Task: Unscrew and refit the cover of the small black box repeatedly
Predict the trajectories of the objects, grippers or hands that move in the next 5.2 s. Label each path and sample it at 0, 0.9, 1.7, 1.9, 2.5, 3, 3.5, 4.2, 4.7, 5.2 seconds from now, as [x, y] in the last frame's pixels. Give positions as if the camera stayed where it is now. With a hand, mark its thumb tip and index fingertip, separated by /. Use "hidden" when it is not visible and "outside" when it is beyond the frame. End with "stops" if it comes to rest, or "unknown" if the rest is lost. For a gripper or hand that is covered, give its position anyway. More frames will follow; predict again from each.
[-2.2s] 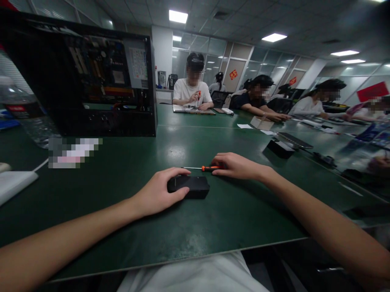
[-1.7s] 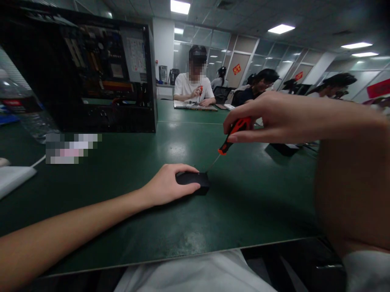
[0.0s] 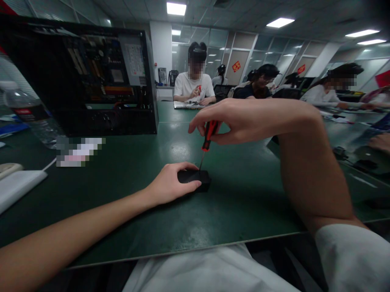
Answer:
orange and black screwdriver: [208, 140] [200, 150] [199, 152] [196, 158] [232, 166] [245, 170] [247, 167] [220, 168] [220, 170] [217, 172]
left hand: [201, 183]/[200, 172] [188, 188]/[190, 173] [190, 189]/[191, 175] [188, 190]/[190, 175] [204, 195]/[205, 181] [204, 194]/[203, 178] [204, 194]/[203, 180] [205, 196]/[203, 179] [193, 194]/[198, 172] [192, 189]/[192, 174]
right hand: [207, 144]/[192, 138] [204, 151]/[191, 153] [200, 157]/[190, 162] [201, 162]/[187, 168] [236, 171]/[225, 173] [244, 177]/[234, 177] [245, 176]/[234, 175] [218, 178]/[217, 170] [216, 178]/[217, 171] [216, 178]/[208, 171]

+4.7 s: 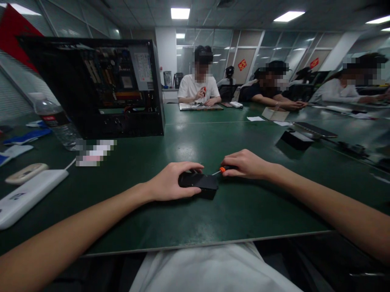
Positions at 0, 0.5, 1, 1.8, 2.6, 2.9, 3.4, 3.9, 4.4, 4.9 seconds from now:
orange and black screwdriver: [226, 169] [223, 171] [227, 162] [219, 168] [222, 162] [200, 192] stops
small black box with circuit board: [200, 187] [203, 183] [202, 182] [203, 183] [200, 183] [199, 183] [256, 153] [334, 158] [331, 159] [331, 159]
flat black box cover: [200, 181] [203, 176] [202, 176] [203, 175] [182, 162] [181, 165] [199, 167] [206, 176] [199, 175] [302, 133]
left hand: [200, 191]/[205, 171] [199, 187]/[198, 172] [198, 184]/[198, 171] [199, 185]/[199, 172] [182, 155]/[177, 169] [179, 161]/[177, 161] [195, 163]/[192, 168] [202, 173]/[199, 177] [202, 174]/[199, 175] [207, 179]/[205, 178]
right hand: [223, 176]/[223, 170] [223, 176]/[215, 170] [226, 166]/[222, 160] [220, 171]/[214, 165] [222, 166]/[217, 159] [213, 182]/[206, 165] [262, 162]/[256, 142] [330, 160]/[339, 154] [204, 165]/[200, 178] [307, 139]/[303, 133]

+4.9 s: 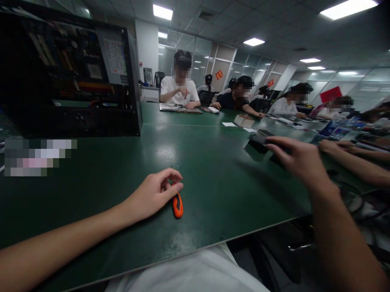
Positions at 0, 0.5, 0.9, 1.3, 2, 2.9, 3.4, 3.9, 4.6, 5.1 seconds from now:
orange and black screwdriver: [176, 200] [176, 200] [176, 200] [176, 200] [176, 200] [176, 200] [176, 200] [176, 196] [178, 173] [180, 163]
flat black box cover: [263, 140] [284, 156] [283, 157] [283, 156] [285, 157] [286, 157] [285, 159] [291, 159] stops
small black box with circuit board: [257, 147] [257, 147] [257, 147] [257, 147] [257, 147] [257, 147] [257, 147] [257, 147] [222, 148] [184, 190]
flat black box cover: [261, 141] [261, 141] [261, 141] [261, 141] [261, 141] [261, 141] [261, 141] [261, 141] [222, 142] [184, 182]
left hand: [184, 185]/[182, 183] [184, 187]/[184, 189] [184, 187]/[184, 189] [184, 187]/[185, 189] [184, 187]/[184, 191] [183, 188]/[183, 192] [183, 189]/[184, 193] [171, 189]/[184, 190] [171, 179]/[182, 173] [173, 171]/[180, 164]
right hand: [267, 146]/[264, 140] [287, 158]/[287, 156] [288, 158]/[288, 156] [289, 158]/[287, 157] [291, 154]/[289, 151] [277, 146]/[277, 151] [273, 146]/[278, 153] [281, 134]/[280, 138] [223, 152]/[226, 146] [185, 175]/[181, 158]

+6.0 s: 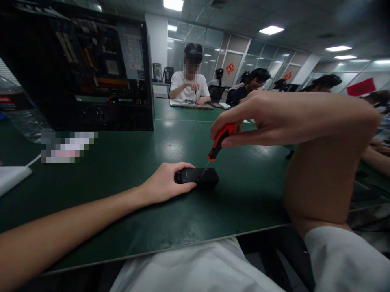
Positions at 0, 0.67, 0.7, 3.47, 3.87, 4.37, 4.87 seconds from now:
orange and black screwdriver: [216, 149] [214, 152] [214, 153] hidden [254, 171] [235, 159] [211, 167]
flat black box cover: [200, 174] [200, 175] [200, 175] [197, 184] stops
left hand: [195, 185]/[196, 173] [197, 184]/[199, 169] [197, 183]/[199, 169] [206, 193]/[204, 179] [205, 192]/[204, 179] [205, 193]/[204, 179] [205, 192]/[204, 176]
right hand: [224, 149]/[215, 148] [219, 159]/[209, 155] [217, 162]/[209, 156] unknown

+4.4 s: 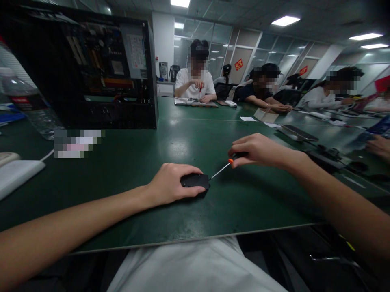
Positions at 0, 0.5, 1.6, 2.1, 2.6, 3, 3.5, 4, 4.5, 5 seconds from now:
orange and black screwdriver: [235, 158] [211, 165] [213, 168] [212, 167] [214, 168] [209, 168] [210, 161] [197, 181] stops
small black box with circuit board: [196, 184] [195, 183] [198, 184] [200, 183] [200, 183] [200, 184] [197, 184] [196, 186] [261, 123] [280, 138]
flat black box cover: [195, 181] [195, 179] [198, 176] [197, 176] [198, 177] [197, 176] [176, 156] [186, 154] [191, 159] [196, 167]
left hand: [203, 190]/[202, 177] [203, 190]/[203, 174] [193, 187]/[192, 172] [194, 186]/[194, 173] [195, 187]/[194, 173] [196, 185]/[195, 172] [177, 149]/[173, 164] [185, 160]/[185, 161] [187, 165]/[188, 166] [190, 171]/[192, 174]
right hand: [230, 169]/[229, 161] [208, 177]/[212, 166] [215, 171]/[204, 164] [213, 172]/[203, 167] [212, 172]/[204, 168] [212, 173]/[203, 169] [211, 165]/[207, 159] [197, 197]/[186, 175] [257, 127]/[260, 117] [262, 129]/[259, 126]

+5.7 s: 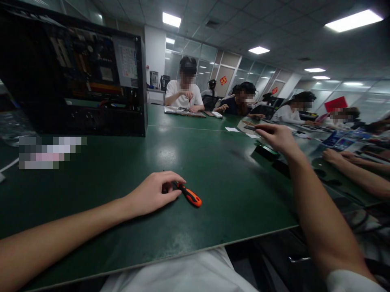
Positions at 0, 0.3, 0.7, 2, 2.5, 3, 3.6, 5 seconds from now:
orange and black screwdriver: [186, 192] [186, 192] [186, 192] [186, 192] [186, 192] [186, 192] [184, 193] [193, 144]
small black box with circuit board: [280, 169] [280, 169] [280, 169] [280, 169] [280, 169] [280, 169] [287, 172] [184, 194]
flat black box cover: [282, 164] [282, 164] [282, 164] [282, 164] [282, 164] [282, 164] [287, 165] [185, 186]
flat black box cover: [255, 128] [266, 143] [265, 145] [263, 147] [268, 148] stops
left hand: [181, 192]/[187, 187] [180, 191]/[186, 191] [179, 191]/[186, 192] [180, 191]/[186, 194] [180, 191]/[186, 194] [177, 189]/[187, 189] [177, 191]/[182, 191] [184, 188]/[182, 166]
right hand: [255, 133]/[253, 131] [267, 145]/[270, 144] [264, 148]/[267, 146] [260, 150]/[262, 147] unknown

